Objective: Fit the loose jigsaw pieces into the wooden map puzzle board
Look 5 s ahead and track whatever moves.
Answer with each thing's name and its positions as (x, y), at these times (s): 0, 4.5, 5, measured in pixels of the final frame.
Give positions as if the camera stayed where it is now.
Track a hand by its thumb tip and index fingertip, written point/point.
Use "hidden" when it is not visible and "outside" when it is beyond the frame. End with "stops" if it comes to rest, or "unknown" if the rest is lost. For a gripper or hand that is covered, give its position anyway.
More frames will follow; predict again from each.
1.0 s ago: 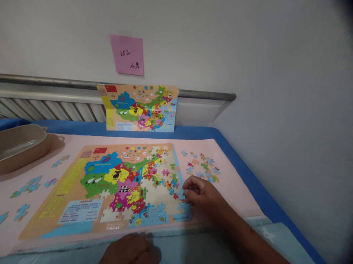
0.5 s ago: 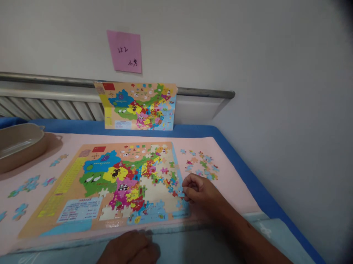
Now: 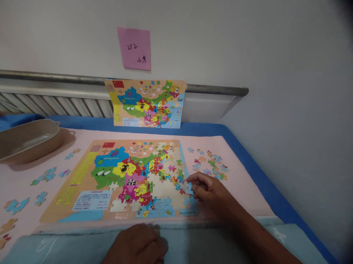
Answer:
light blue jigsaw piece: (188, 188) (225, 190) (223, 187)
right hand: (193, 187)/(187, 183) (237, 193)/(235, 190) (234, 193)/(233, 191)

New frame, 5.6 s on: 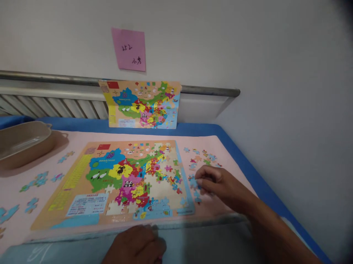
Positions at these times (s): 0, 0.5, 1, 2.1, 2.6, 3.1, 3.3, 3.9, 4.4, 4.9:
light blue jigsaw piece: (194, 182) (165, 189) (167, 192) (170, 193) (171, 190) (172, 190) (171, 190) stops
right hand: (197, 180)/(197, 183) (171, 185)/(169, 189) (173, 187)/(172, 192) (176, 190)/(176, 195) (176, 187)/(176, 192) (177, 189)/(175, 190) (177, 190)/(175, 190) (176, 191)/(174, 190) (175, 191)/(172, 191) (173, 188)/(170, 189)

